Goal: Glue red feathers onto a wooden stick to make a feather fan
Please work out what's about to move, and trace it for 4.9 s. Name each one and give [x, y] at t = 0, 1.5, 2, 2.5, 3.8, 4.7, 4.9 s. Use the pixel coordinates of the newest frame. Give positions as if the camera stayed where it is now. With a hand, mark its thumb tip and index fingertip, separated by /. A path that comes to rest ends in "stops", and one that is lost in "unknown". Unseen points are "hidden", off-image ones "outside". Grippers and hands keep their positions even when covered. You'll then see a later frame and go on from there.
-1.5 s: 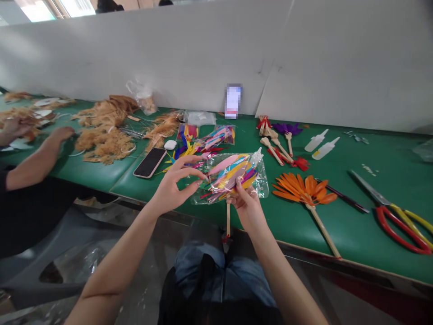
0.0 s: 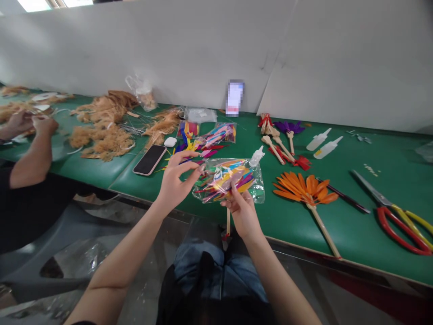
clear bag of multicolored feathers: [227, 181] [183, 151] stops
green feather fan: [229, 200] [229, 200] [227, 179] [230, 173] [308, 147] [392, 188] [406, 198]
left hand: [200, 169]/[201, 173] [176, 176]/[174, 172] [227, 222]/[225, 241] [235, 231]/[229, 245] [249, 227]/[250, 235] [295, 244]/[296, 232] [335, 245]/[318, 226]
right hand: [232, 187]/[232, 186] [240, 212]/[238, 202] [243, 208]/[241, 202] [249, 201]/[242, 194] [300, 180]/[285, 179] [383, 222]/[357, 218] [396, 232]/[369, 228]

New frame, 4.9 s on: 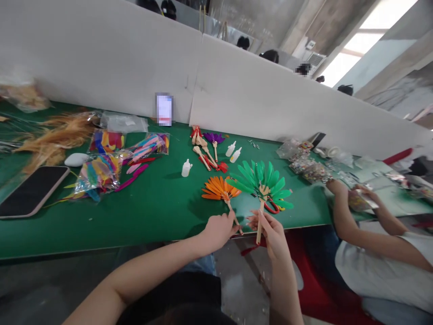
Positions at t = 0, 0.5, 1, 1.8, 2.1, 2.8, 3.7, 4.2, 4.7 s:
green feather fan: [263, 190] [257, 194] [247, 190] [244, 193] stops
orange feather fan: [225, 196] [221, 193] [219, 190] [214, 189] stops
left hand: [239, 230]/[232, 218] [233, 240]/[237, 218] [231, 230]/[235, 212] [202, 228]/[202, 208] [202, 228]/[202, 210] [178, 223]/[180, 209] [163, 177]/[165, 168] [161, 181]/[164, 172] [161, 182]/[164, 174]
right hand: [259, 213]/[252, 212] [255, 212]/[250, 213] [245, 201]/[241, 207] [247, 225]/[244, 228] [274, 222]/[275, 224] [216, 222]/[216, 224] [206, 180]/[206, 185] [202, 163]/[205, 160] [198, 162]/[201, 159]

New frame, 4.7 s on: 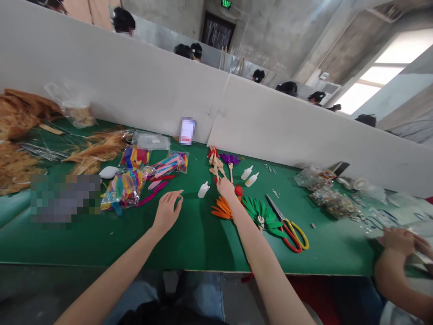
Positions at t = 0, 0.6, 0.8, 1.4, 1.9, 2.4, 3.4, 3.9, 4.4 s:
wooden stick with red tassel: [217, 176] [194, 209] [183, 221] [180, 224] [184, 219] [178, 214] [185, 210] stops
left hand: [181, 200]/[183, 192] [194, 208]/[202, 209] [189, 207]/[196, 219] [187, 201]/[190, 220] [194, 209]/[186, 213] [186, 201]/[183, 188] [186, 202]/[190, 194] [158, 194]/[154, 187] [159, 198]/[159, 198]
right hand: [215, 182]/[218, 179] [197, 226]/[198, 229] [179, 245]/[178, 253] [173, 270]/[174, 298] [179, 261]/[180, 283] [167, 261]/[174, 230] [172, 250]/[177, 226] stops

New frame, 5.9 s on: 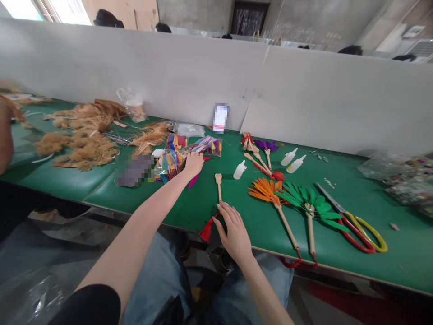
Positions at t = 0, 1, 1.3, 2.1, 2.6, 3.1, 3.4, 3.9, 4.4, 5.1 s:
wooden stick with red tassel: [220, 191] [221, 200] [221, 202] [221, 195] stops
red feather: [205, 160] [221, 180] [219, 181] [206, 173] [202, 170] [202, 165] [198, 162] [199, 151] [206, 153] [218, 157]
small white glue bottle: [239, 170] [239, 170] [239, 170] [239, 170] [234, 169] [233, 168] [238, 164] [235, 160] [234, 162] [234, 164]
left hand: [203, 160]/[203, 157] [221, 188]/[224, 188] [216, 183]/[221, 177] [216, 177]/[215, 178] [210, 175]/[211, 176] [209, 167]/[214, 172] [205, 162]/[209, 169] [204, 151]/[208, 157] unknown
right hand: [217, 220]/[216, 204] [226, 195]/[223, 200] [223, 197]/[221, 201] [237, 175]/[254, 165] [231, 173]/[235, 165] [227, 169]/[235, 168] [238, 161]/[240, 164] [237, 158]/[237, 161] [228, 160]/[234, 165] [228, 163]/[232, 168]

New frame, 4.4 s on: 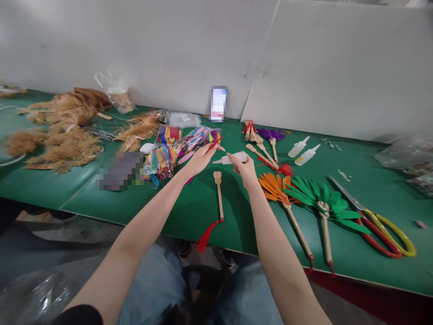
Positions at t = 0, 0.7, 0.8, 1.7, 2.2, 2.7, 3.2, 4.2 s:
red feather: [201, 148] [215, 153] [217, 154] [217, 160] [216, 162] [214, 157] [216, 153] [217, 159]
small white glue bottle: [235, 158] [234, 160] [232, 159] [228, 162] [225, 162] [223, 158] [225, 157] [223, 160]
right hand: [227, 156]/[234, 161] [227, 159]/[233, 165] [224, 162]/[231, 166] [221, 165]/[232, 169] [218, 167]/[228, 169] [219, 166]/[225, 169] [219, 165]/[222, 169] [220, 167]/[220, 171]

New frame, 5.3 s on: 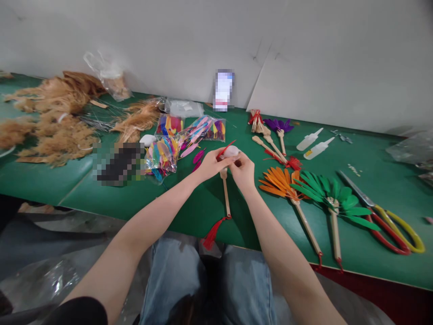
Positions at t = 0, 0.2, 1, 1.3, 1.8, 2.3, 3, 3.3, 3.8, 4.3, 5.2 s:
red feather: [224, 150] [224, 149] [227, 145] [228, 145] [227, 145] [227, 145] [223, 151] [212, 144] [225, 158] [248, 192] [250, 193]
left hand: [237, 160]/[236, 153] [237, 158]/[236, 152] [239, 156]/[237, 149] [241, 155]/[240, 150] [240, 157]/[239, 148] [240, 157]/[240, 149] [237, 156]/[236, 148] [223, 142]/[226, 142] [233, 165]/[223, 185] [261, 199]/[238, 217] [262, 200]/[240, 216]
right hand: [227, 158]/[228, 164] [227, 157]/[228, 164] [228, 154]/[229, 160] [231, 153]/[233, 161] [229, 153]/[231, 162] [229, 154]/[233, 164] [226, 156]/[233, 165] [225, 155]/[232, 163] [229, 153]/[232, 158] [227, 155]/[229, 159] [227, 156]/[237, 166]

